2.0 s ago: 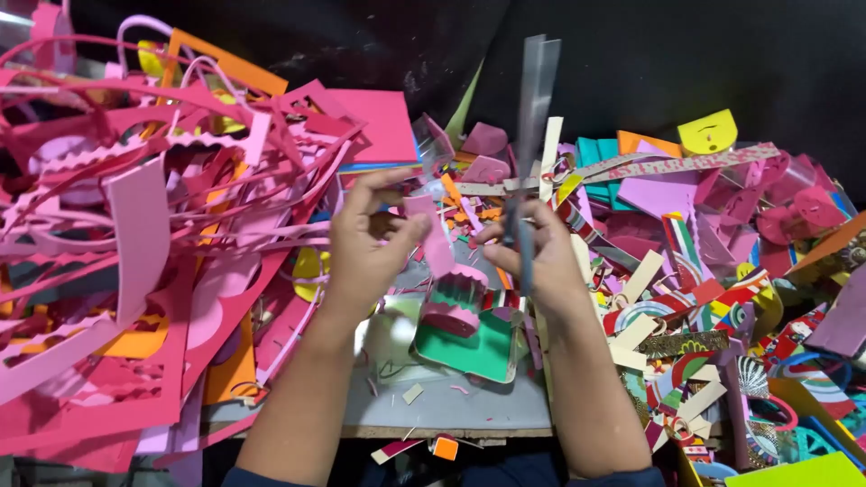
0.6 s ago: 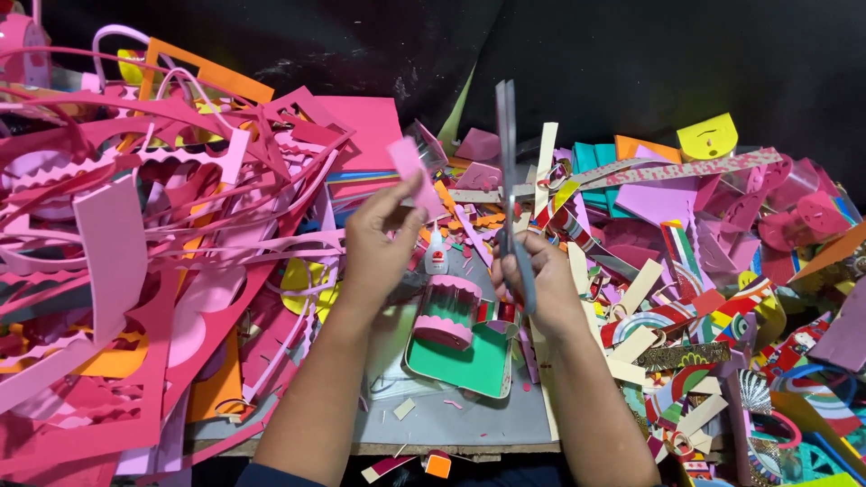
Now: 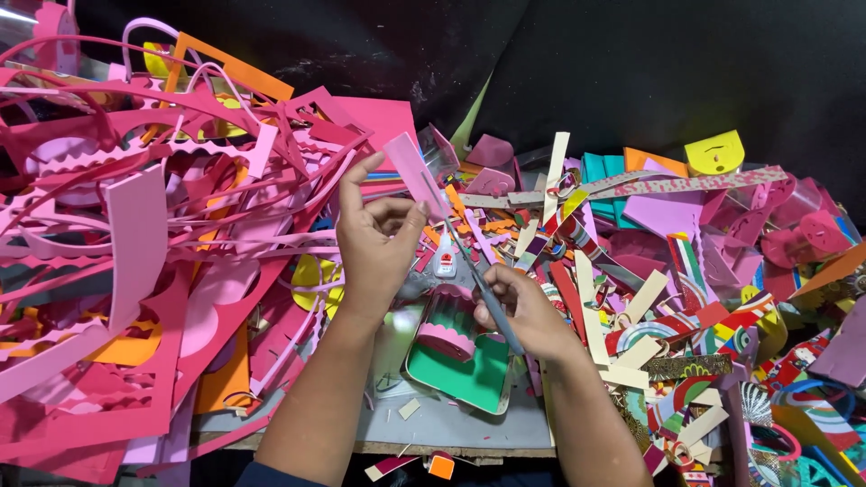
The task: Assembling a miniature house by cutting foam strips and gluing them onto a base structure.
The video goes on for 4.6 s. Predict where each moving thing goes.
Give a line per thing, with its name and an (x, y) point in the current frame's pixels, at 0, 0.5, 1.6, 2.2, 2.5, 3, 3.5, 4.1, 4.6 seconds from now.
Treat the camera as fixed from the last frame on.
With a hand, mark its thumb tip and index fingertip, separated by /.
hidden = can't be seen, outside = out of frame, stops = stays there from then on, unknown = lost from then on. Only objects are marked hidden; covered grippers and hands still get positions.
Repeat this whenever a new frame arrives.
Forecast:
small pink foam strip: (417, 177) (427, 182) (424, 182) (419, 183) (418, 188) (412, 197) (412, 196) (438, 214) (436, 214)
left hand: (421, 206)/(376, 156) (431, 211)/(388, 165) (428, 211)/(386, 165) (413, 196)/(381, 150) (413, 202)/(383, 159) (399, 200)/(377, 167) (398, 195)/(376, 161) (428, 213)/(412, 177) (425, 215)/(409, 182)

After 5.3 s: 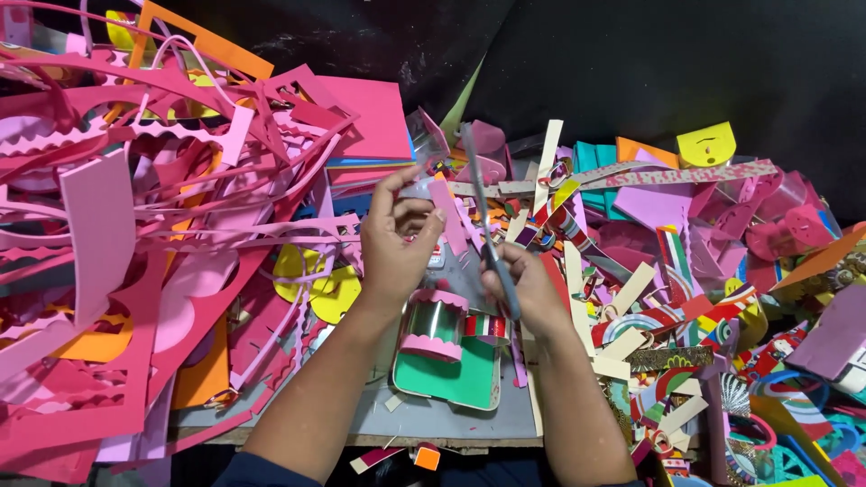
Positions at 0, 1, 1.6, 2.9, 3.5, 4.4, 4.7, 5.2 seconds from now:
grey-handled scissors: (487, 233) (530, 263) (552, 260) stops
small pink foam strip: (448, 216) (428, 200) (441, 215) (481, 251) (456, 230) (476, 239) stops
small white glue bottle: (436, 257) (436, 257) (436, 257) (519, 246) (533, 235) (584, 236) stops
left hand: (436, 214)/(414, 168) (427, 211)/(413, 176) (449, 236)/(441, 209) (483, 259)/(492, 234) (461, 230)/(473, 221) (480, 252)/(490, 224) stops
right hand: (476, 277)/(480, 273) (553, 253)/(567, 258) (453, 227)/(447, 223) (516, 250)/(512, 236) (532, 241)/(531, 229) (586, 234)/(579, 229) (582, 236)/(578, 233) (581, 239)/(582, 233)

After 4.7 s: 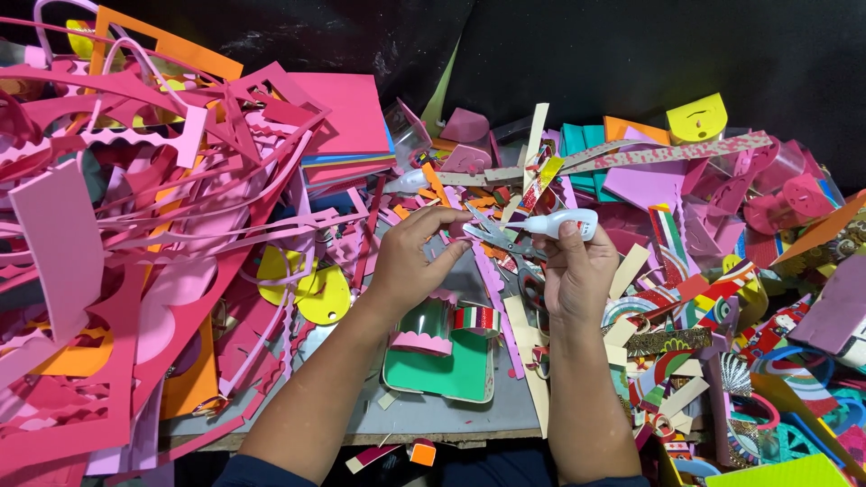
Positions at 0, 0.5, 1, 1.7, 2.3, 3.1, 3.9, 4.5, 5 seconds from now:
small pink foam strip: (456, 231) (456, 232) (456, 233) (457, 233) (455, 233) (458, 233) (432, 210) (423, 205) (446, 228)
small white glue bottle: (564, 223) (569, 227) (570, 231) (576, 231) (577, 234) (571, 235) (527, 217) (477, 236) (474, 238)
left hand: (462, 243)/(471, 214) (463, 243)/(472, 214) (462, 245)/(471, 215) (463, 243)/(474, 218) (461, 242)/(469, 214) (464, 242)/(475, 217) (442, 224)/(438, 196) (434, 221)/(413, 174) (456, 244)/(433, 208)
right hand: (568, 221)/(564, 217) (567, 224)/(568, 217) (568, 228)/(569, 221) (573, 225)/(576, 220) (574, 231)/(576, 225) (565, 233)/(568, 225) (523, 224)/(551, 212) (468, 252)/(484, 211) (459, 258)/(458, 248)

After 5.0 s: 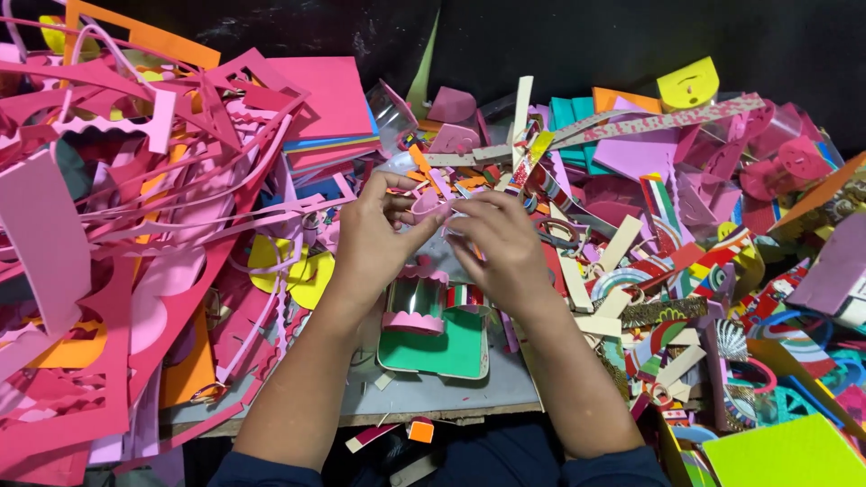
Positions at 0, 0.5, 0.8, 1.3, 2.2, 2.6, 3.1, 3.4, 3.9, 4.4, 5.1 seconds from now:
small pink foam strip: (429, 206) (440, 251) (459, 328) (438, 340) (416, 284) (422, 300) (427, 304) (428, 305) (428, 307) (427, 312) (429, 316)
miniature house with pink-trimmed clear cylinder on green base: (432, 323) (432, 323) (432, 323) (432, 323) (432, 323) (421, 271) (420, 274) stops
left hand: (439, 221)/(415, 186) (441, 265)/(434, 231) (443, 338)/(455, 311) (428, 353)/(431, 332) (398, 296)/(404, 277) (401, 313)/(404, 291) (410, 315)/(409, 298) (411, 317)/(410, 296) (414, 317)/(414, 296) (406, 331)/(412, 307) (404, 342)/(404, 322)
right hand: (444, 235)/(442, 225) (457, 252)/(452, 252) (473, 337)/(471, 326) (443, 350)/(442, 331) (427, 296)/(423, 276) (431, 306)/(424, 290) (434, 312)/(426, 296) (434, 314)/(427, 296) (435, 314)/(428, 297) (437, 321)/(428, 303) (440, 322)/(429, 307)

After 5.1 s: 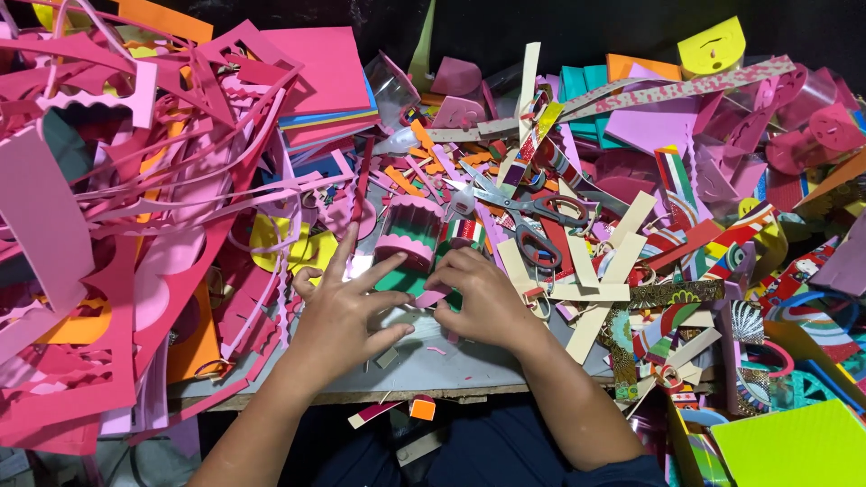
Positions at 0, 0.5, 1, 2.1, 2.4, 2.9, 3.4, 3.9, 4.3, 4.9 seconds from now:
small pink foam strip: (430, 298) (431, 297) (428, 295) (427, 292) (430, 290) (426, 291) (423, 294) (418, 290) stops
left hand: (404, 323)/(405, 303) (408, 332)/(408, 310) (396, 319)/(405, 303) (397, 295)/(400, 293) (404, 291)/(414, 275) (403, 295)/(410, 282) (399, 295)/(408, 284) (398, 294)/(406, 281) (393, 295)/(403, 280) (387, 302)/(409, 275)

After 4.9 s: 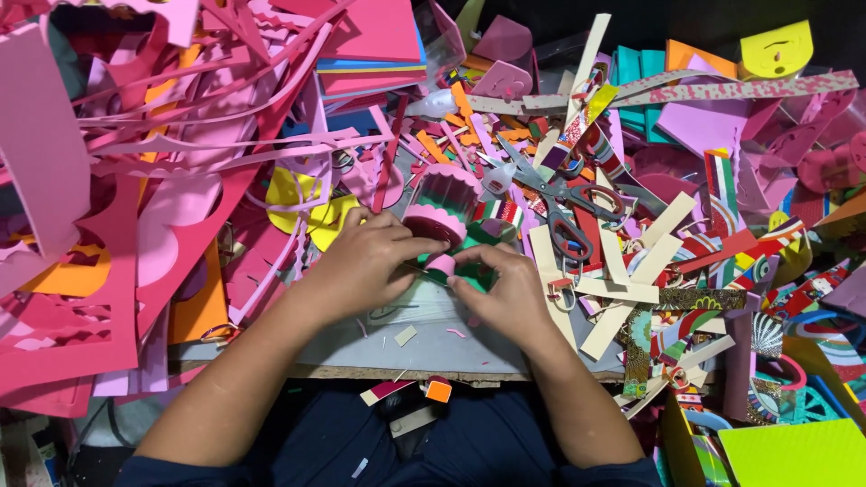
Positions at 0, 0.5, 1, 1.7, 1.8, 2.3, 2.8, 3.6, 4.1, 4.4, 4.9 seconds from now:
small pink foam strip: (441, 264) (465, 270) (470, 269) (471, 272) (471, 272) (471, 271) (471, 272) (468, 272) (466, 273) (470, 269) (479, 271)
miniature house with pink-trimmed clear cylinder on green base: (453, 233) (463, 235) (464, 235) (468, 234) stops
left hand: (412, 276)/(438, 251) (438, 285)/(456, 260) (439, 280)/(465, 261) (441, 279)/(460, 265) (440, 278)/(459, 264) (440, 279)/(460, 264) (440, 280)/(459, 266) (440, 279)/(458, 267) (439, 279)/(459, 266) (447, 283)/(461, 259) (471, 270)/(472, 272)
right hand: (455, 281)/(454, 261) (476, 288)/(477, 266) (479, 284)/(477, 264) (477, 284)/(481, 265) (479, 286)/(482, 268) (478, 285)/(478, 268) (480, 286)/(480, 271) (485, 272)/(475, 267) (477, 273)/(472, 266) (486, 270)/(478, 261) (486, 288)/(492, 287)

